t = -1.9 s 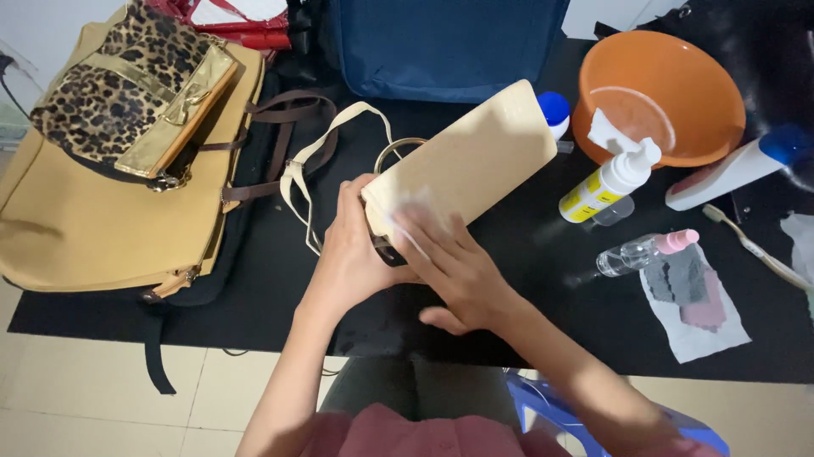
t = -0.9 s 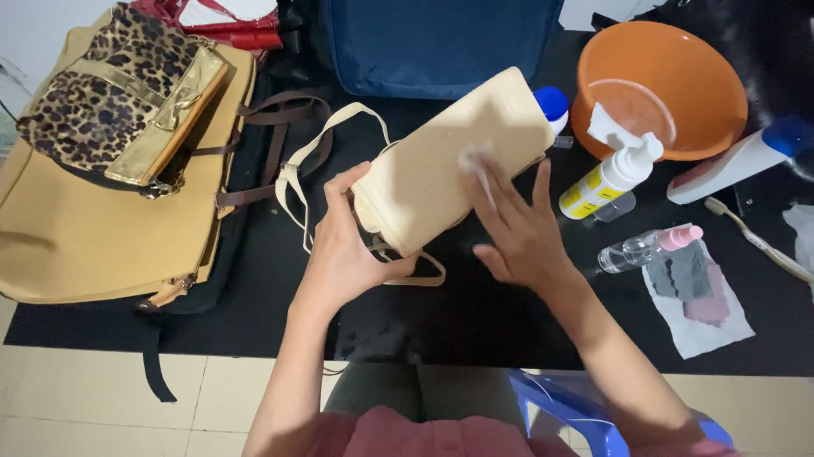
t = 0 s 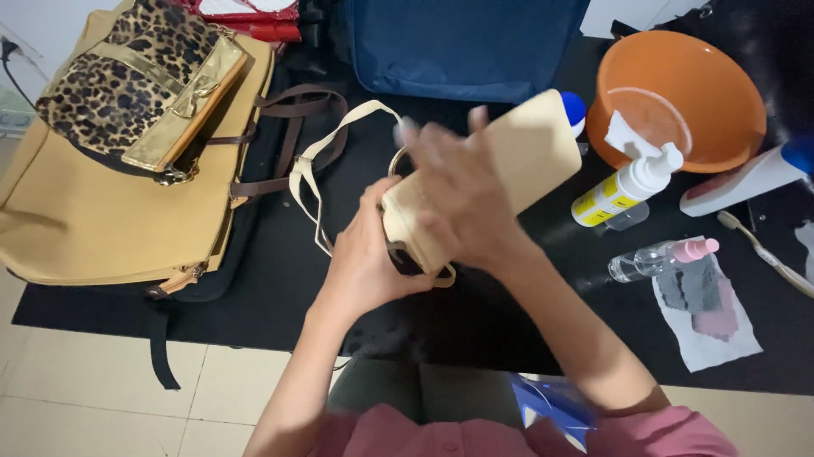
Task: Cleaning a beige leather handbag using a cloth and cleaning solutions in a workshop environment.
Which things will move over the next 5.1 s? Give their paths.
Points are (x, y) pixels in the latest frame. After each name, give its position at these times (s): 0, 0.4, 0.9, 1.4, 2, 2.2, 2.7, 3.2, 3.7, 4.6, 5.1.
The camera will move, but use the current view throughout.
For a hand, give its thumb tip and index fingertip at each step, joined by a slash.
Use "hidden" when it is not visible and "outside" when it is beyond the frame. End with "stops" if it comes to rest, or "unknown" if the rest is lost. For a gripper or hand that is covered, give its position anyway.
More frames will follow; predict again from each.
beige leather handbag with ring handles: (481, 178) (482, 186) (483, 181) (484, 180) (486, 179) (485, 178) (478, 191) (483, 199) (482, 189) stops
small white cleaning cloth: (407, 133) (508, 120) (476, 180) (513, 157) (548, 139) (518, 101) (563, 118) (470, 198) (486, 135) (482, 129) (527, 172)
left hand: (439, 281)/(394, 179) (439, 281)/(400, 186) (439, 277)/(397, 174) (441, 275)/(409, 174) (439, 276)/(403, 173) (439, 277)/(404, 176) (431, 282)/(404, 185) (421, 289)/(401, 195) (424, 283)/(401, 183) (430, 282)/(401, 182) (433, 284)/(403, 183)
right hand: (413, 220)/(396, 142) (507, 208)/(494, 149) (482, 279)/(461, 192) (505, 246)/(489, 162) (542, 209)/(525, 137) (499, 184)/(490, 124) (529, 190)/(528, 127) (468, 280)/(450, 215) (459, 220)/(460, 149) (459, 230)/(456, 154) (519, 248)/(510, 182)

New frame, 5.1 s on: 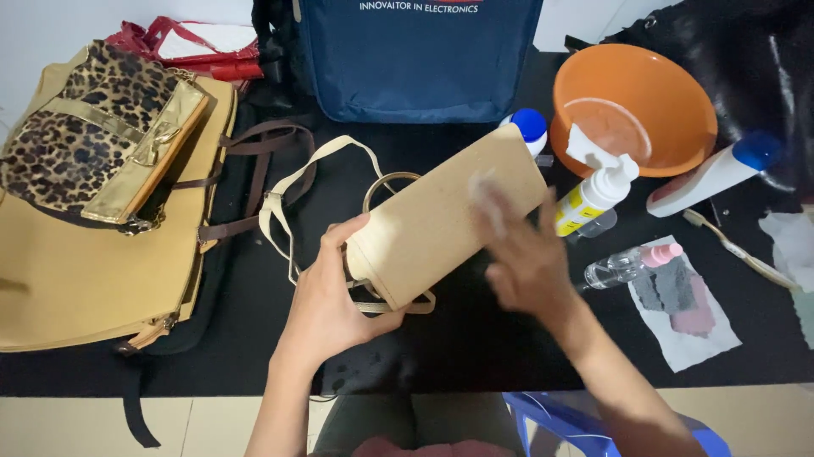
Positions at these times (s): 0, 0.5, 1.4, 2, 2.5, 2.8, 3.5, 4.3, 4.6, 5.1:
beige leather handbag with ring handles: (444, 217) (443, 203) (443, 205) (441, 199) (441, 195) (446, 208) (443, 209) (446, 214) stops
small white cleaning cloth: (485, 196) (365, 232) (471, 196) (467, 236) (383, 241) (482, 204) (497, 215) (544, 167) (472, 155) (521, 131)
left hand: (403, 315)/(363, 216) (397, 314)/(338, 209) (413, 307)/(347, 195) (413, 297)/(351, 195) (406, 301)/(347, 194) (410, 307)/(367, 209) (403, 305)/(362, 209) (405, 312)/(367, 213) stops
right hand: (484, 271)/(469, 207) (383, 352)/(356, 257) (469, 286)/(454, 211) (476, 312)/(458, 248) (400, 349)/(379, 269) (496, 278)/(480, 219) (505, 298)/(487, 233) (534, 237)/(528, 177) (465, 242)/(457, 169) (507, 192)/(499, 139)

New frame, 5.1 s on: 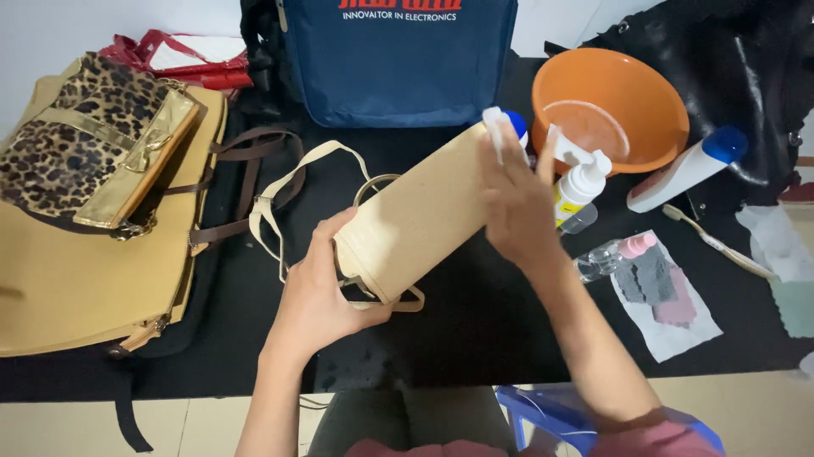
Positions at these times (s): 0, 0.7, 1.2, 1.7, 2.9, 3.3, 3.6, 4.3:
small white cleaning cloth: (497, 128) (492, 135) (377, 265) (407, 151) (374, 243) (476, 151) (385, 185) (352, 206)
right hand: (487, 187)/(478, 137) (486, 205)/(473, 148) (403, 365)/(373, 287) (408, 235)/(389, 182) (367, 369)/(364, 272) (447, 229)/(456, 164) (381, 303)/(371, 214) (367, 309)/(361, 255)

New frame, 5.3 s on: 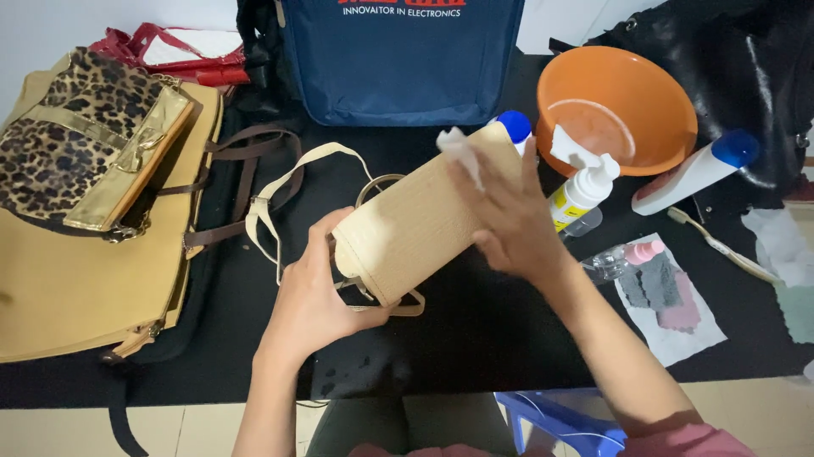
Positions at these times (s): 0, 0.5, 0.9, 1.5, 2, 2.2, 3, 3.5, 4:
small white cleaning cloth: (458, 150) (440, 200) (370, 256) (385, 258) (436, 218) (483, 192) (359, 281) (369, 280) (405, 259)
left hand: (393, 309)/(352, 215) (385, 304)/(343, 213) (380, 300)/(346, 214) (383, 308)/(349, 218) (388, 308)/(347, 216) (391, 310)/(348, 216) (380, 299)/(346, 219) (383, 307)/(348, 217) (389, 306)/(344, 217)
right hand: (469, 236)/(452, 164) (449, 303)/(432, 217) (367, 368)/(349, 277) (397, 342)/(375, 263) (445, 298)/(428, 223) (485, 268)/(472, 192) (372, 384)/(348, 308) (393, 356)/(369, 293) (418, 319)/(402, 266)

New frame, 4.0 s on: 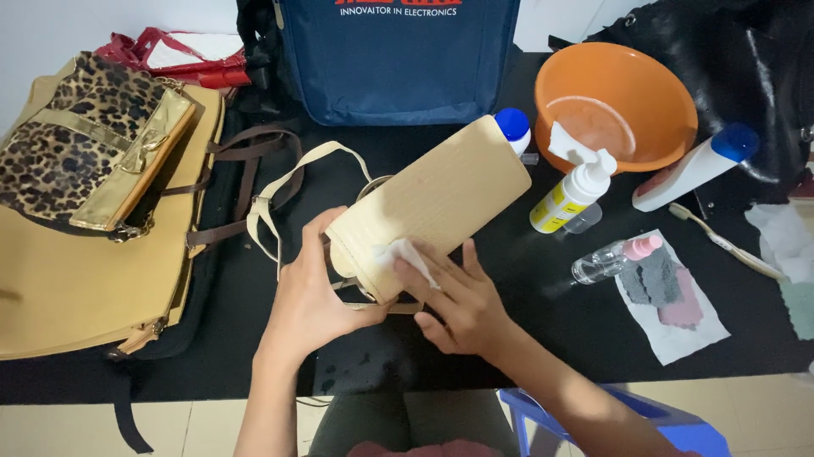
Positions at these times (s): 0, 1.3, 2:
small white cleaning cloth: (403, 256) (350, 213) (413, 172)
left hand: (387, 304)/(344, 216) (389, 320)/(335, 217) (381, 310)/(338, 216)
right hand: (417, 316)/(401, 263) (340, 324)/(326, 241) (414, 258)/(399, 177)

